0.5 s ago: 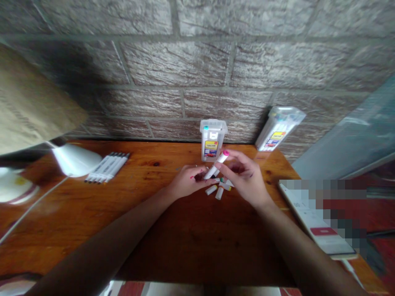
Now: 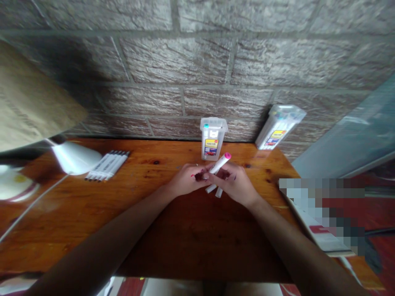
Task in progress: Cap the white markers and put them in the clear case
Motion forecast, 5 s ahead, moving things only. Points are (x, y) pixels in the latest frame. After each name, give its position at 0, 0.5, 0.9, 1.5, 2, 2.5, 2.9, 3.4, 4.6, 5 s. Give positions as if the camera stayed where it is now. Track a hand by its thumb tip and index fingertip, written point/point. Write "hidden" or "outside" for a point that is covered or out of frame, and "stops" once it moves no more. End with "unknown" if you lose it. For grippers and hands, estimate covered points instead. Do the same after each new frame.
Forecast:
white marker with pink ends: (215, 168) (216, 161) (222, 164) (230, 171) (230, 170) (231, 171) (232, 165) (233, 166) (232, 167) (238, 169)
white marker cap with pink tip: (225, 158) (230, 147) (243, 150) (253, 158) (251, 156) (252, 156) (253, 151) (255, 153) (254, 157) (258, 159)
left hand: (212, 181)/(212, 176) (214, 178)/(210, 175) (216, 177)/(214, 173) (219, 181)/(221, 176) (218, 181)/(221, 175) (223, 186)/(222, 180) (219, 180)/(222, 172) (221, 180)/(219, 173) (222, 180)/(221, 174) (227, 185)/(224, 180)
right hand: (206, 175)/(205, 171) (219, 162)/(213, 161) (255, 141)/(219, 152) (265, 143)/(242, 161) (262, 143)/(241, 162) (262, 143)/(242, 157) (263, 140)/(244, 155) (264, 139)/(245, 153) (260, 142)/(248, 159) (280, 139)/(246, 169)

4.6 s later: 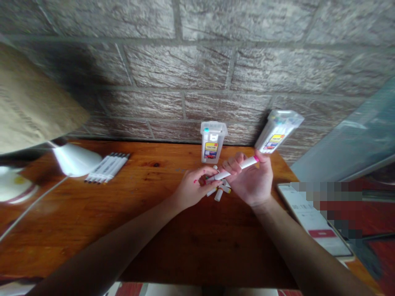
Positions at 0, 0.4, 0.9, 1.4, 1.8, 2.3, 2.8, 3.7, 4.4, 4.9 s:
white marker with pink ends: (231, 170) (237, 172) (236, 172) (236, 176) (227, 167) (230, 167) (226, 165) (226, 163) (227, 168) (226, 168)
left hand: (222, 183)/(220, 177) (226, 188)/(223, 183) (225, 187)/(223, 185) (226, 188)/(225, 186) (219, 178)/(219, 172) (219, 176)/(219, 173) (214, 173)/(215, 168) (214, 172)/(213, 170) (214, 176)/(218, 169) (215, 175)/(218, 168)
right hand: (259, 145)/(247, 162) (278, 143)/(245, 172) (269, 147)/(245, 174) (265, 149)/(248, 171) (264, 146)/(227, 159) (243, 159)/(207, 160) (273, 147)/(220, 153) (263, 152)/(207, 161) (258, 156)/(220, 167) (253, 159)/(219, 168)

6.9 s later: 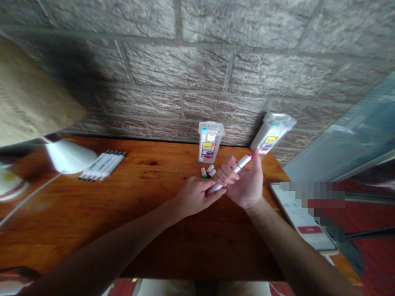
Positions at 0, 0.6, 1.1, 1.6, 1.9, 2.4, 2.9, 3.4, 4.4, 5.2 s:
white marker with pink ends: (228, 176) (229, 174) (216, 163) (217, 163) (216, 163) (216, 165) (228, 151) (227, 93) (215, 133) (210, 140)
white marker cap with pink tip: (246, 160) (246, 159) (237, 159) (237, 159) (238, 159) (237, 162) (254, 146) (251, 75) (219, 125) (213, 130)
left hand: (224, 192)/(214, 198) (221, 191)/(215, 194) (207, 169)/(205, 162) (210, 170)/(208, 163) (210, 170)/(209, 165) (211, 171)/(209, 164) (200, 161)/(198, 154) (198, 161)/(198, 165) stops
right hand: (251, 148)/(240, 173) (254, 148)/(240, 168) (239, 150)/(231, 156) (240, 154)/(233, 157) (241, 155)/(232, 157) (240, 154)/(231, 157) (239, 150)/(240, 147) (243, 77)/(238, 84) (218, 123)/(216, 124) (209, 133)/(209, 137)

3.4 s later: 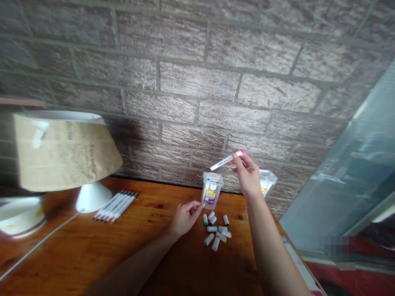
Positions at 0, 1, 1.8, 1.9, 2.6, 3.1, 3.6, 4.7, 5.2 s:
white marker with pink ends: (226, 160) (217, 182) (214, 188) (214, 190) (213, 191) (212, 189) (210, 191) stops
white marker cap with pink tip: (239, 153) (220, 176) (216, 180) (216, 181) (214, 181) (213, 180) (211, 181) (213, 183) (214, 183)
left hand: (203, 206)/(202, 210) (203, 206)/(201, 209) (203, 207)/(202, 211) (203, 207)/(202, 211) (204, 207)/(202, 212) (204, 207)/(202, 212) (204, 208)/(203, 212) (202, 206)/(201, 198) (202, 206)/(201, 198)
right hand: (235, 154)/(232, 155) (219, 175)/(218, 175) (213, 183)/(212, 186) (213, 183)/(213, 185) (220, 178)/(216, 178) (212, 180)/(210, 181) (210, 182)/(209, 182) (208, 186)/(208, 181) (212, 183)/(209, 185)

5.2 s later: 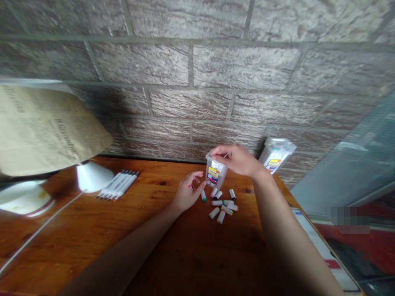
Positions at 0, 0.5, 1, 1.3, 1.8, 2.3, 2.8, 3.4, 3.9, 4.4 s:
right hand: (213, 157)/(210, 161) (214, 159)/(211, 160) (217, 157)/(215, 161) (219, 158)/(217, 162) (220, 161)/(215, 158) (220, 159)/(216, 162) (220, 162)/(218, 160) (221, 159)/(218, 160) (216, 161)/(211, 162) (228, 149)/(225, 153)

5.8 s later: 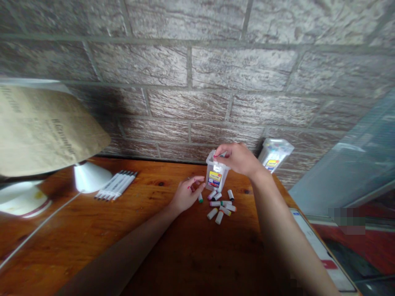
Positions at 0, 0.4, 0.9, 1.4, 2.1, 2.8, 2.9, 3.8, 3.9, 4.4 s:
white marker with pink ends: (215, 169) (215, 168) (216, 169) (217, 168) (217, 166) (212, 164) (211, 164) stops
white marker cap with pink tip: (216, 159) (216, 158) (218, 157) (220, 157) (219, 155) (213, 151) stops

